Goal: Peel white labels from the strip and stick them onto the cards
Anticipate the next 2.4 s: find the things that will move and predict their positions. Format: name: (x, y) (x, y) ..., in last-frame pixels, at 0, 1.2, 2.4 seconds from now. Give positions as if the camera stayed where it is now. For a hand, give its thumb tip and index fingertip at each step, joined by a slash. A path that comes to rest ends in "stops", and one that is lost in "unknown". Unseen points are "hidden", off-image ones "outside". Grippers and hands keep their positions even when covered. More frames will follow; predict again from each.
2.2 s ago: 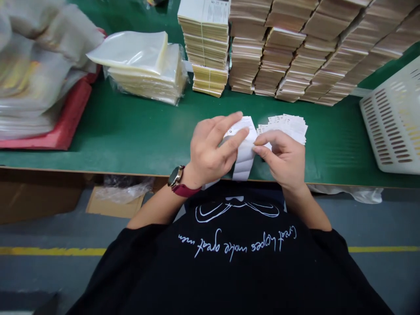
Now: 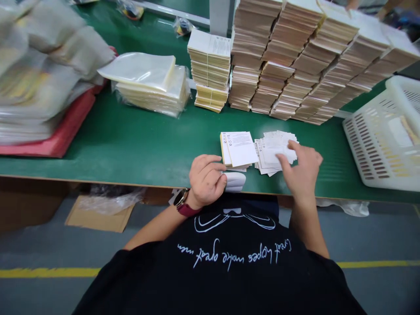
white printed card: (278, 153) (278, 144) hidden
white printed card: (240, 148) (236, 147) (277, 148)
white sticker label: hidden (243, 152) (279, 154)
left hand: (225, 175)/(224, 179) (230, 176)/(238, 175) (228, 177)/(229, 179)
right hand: (275, 157)/(280, 149) (248, 146)/(248, 147) (278, 152)/(284, 148)

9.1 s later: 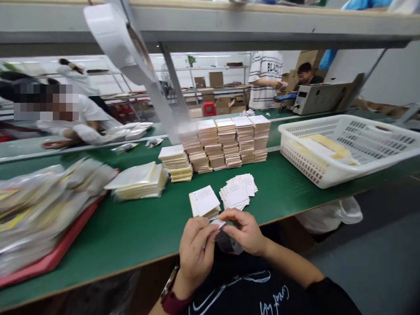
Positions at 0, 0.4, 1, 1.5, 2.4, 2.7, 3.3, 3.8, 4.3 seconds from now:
white label strip: (223, 234) (209, 232) (214, 241) (205, 230) (207, 229) (207, 229) (209, 229) (204, 229) (198, 227)
white printed card: (204, 200) (204, 200) (204, 200) (204, 200) (201, 201) (201, 201) (204, 198) (233, 190) (219, 188)
white sticker label: (219, 223) (204, 226) (210, 234) (203, 202) (198, 203) (201, 204) (203, 202) (233, 193) (220, 195)
left hand: (213, 229)/(220, 228) (204, 230)/(201, 240) (217, 237)/(204, 254) (195, 227)/(200, 229) (198, 226)/(203, 226) (198, 227)/(204, 225) (199, 227)/(204, 228) (196, 227)/(199, 230) (192, 227)/(195, 215)
right hand: (222, 228)/(216, 219) (210, 229)/(206, 220) (223, 221)/(222, 224) (213, 196)/(215, 196) (209, 198)/(211, 200) (210, 198)/(212, 195) (213, 193)/(214, 196) (234, 193)/(236, 182) (210, 228)/(200, 218)

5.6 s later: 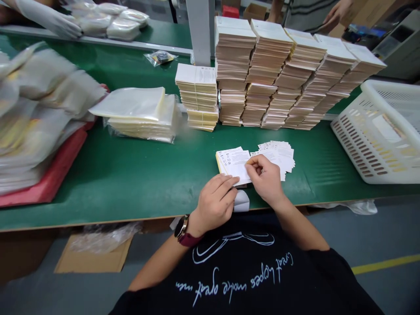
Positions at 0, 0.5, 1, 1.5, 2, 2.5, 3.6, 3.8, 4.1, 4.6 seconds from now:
white label strip: (241, 200) (241, 202) (240, 202) (249, 203) (242, 179) (250, 188) (241, 201) stops
white printed card: (236, 166) (241, 164) (275, 164) (278, 158) (278, 158) (278, 158) (278, 158) (278, 158) (278, 158) hidden
white printed card: hidden hidden (235, 160) (235, 160) (235, 160) (235, 160) (234, 165) (234, 165) (236, 164) (245, 159)
white sticker label: (240, 172) (245, 170) (279, 173) (286, 169) hidden hidden hidden hidden hidden hidden
white sticker label: hidden hidden hidden hidden hidden (260, 161) (239, 170) (238, 170) (240, 170) (248, 166)
left hand: (230, 195)/(239, 194) (229, 195)/(238, 194) (228, 193)/(228, 200) (235, 198)/(247, 194) unknown
right hand: (247, 165)/(247, 168) (253, 158)/(253, 159) (270, 179)/(269, 168) (256, 194)/(256, 197) (245, 168)/(244, 157) (251, 170)/(251, 175) (244, 161)/(244, 164) (243, 161)/(244, 162) (239, 164)/(247, 160) (251, 154)/(252, 157)

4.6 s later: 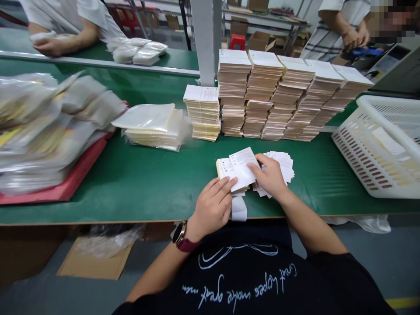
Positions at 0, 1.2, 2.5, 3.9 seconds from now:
white label strip: (239, 208) (240, 216) (239, 208) (245, 215)
white printed card: (242, 167) (277, 174) hidden hidden
white printed card: hidden (237, 173) (237, 171) (276, 168)
white sticker label: (245, 173) (278, 181) hidden hidden
white sticker label: hidden (242, 198) (241, 177) hidden
right hand: (249, 163)/(250, 166) (250, 209)/(246, 213) (244, 168)/(248, 174) (277, 168)/(273, 167)

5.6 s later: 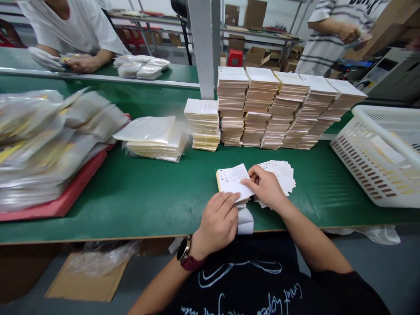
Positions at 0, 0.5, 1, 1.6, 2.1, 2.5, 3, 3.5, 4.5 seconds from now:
white label strip: (245, 220) (240, 222) (235, 224) (248, 223) (240, 224) (241, 222) (242, 223) (239, 227) (241, 221)
white printed card: (235, 182) (272, 183) (275, 183) (275, 183) (275, 183) (275, 183) hidden hidden hidden
white printed card: hidden (233, 184) (233, 184) (233, 184) (233, 184) (231, 183) (237, 182) (270, 183) (277, 177)
white sticker label: (239, 188) (274, 189) (281, 193) hidden hidden hidden hidden hidden hidden
white sticker label: hidden hidden hidden (256, 199) (238, 188) (235, 189) (239, 188) (272, 190) hidden
left hand: (233, 214)/(240, 213) (227, 217)/(230, 224) (223, 213)/(229, 219) (229, 217)/(235, 214) (228, 220)/(238, 215) (230, 219)/(238, 214) (230, 218)/(240, 214) (227, 220)/(226, 228) (229, 218)/(235, 216)
right hand: (243, 179)/(248, 180) (274, 175)/(281, 173) (246, 221)/(238, 213) (265, 194)/(261, 196) (241, 180)/(241, 183) (239, 180)/(239, 176) (242, 179)/(248, 183) (273, 184)/(276, 178) (254, 180)/(254, 183)

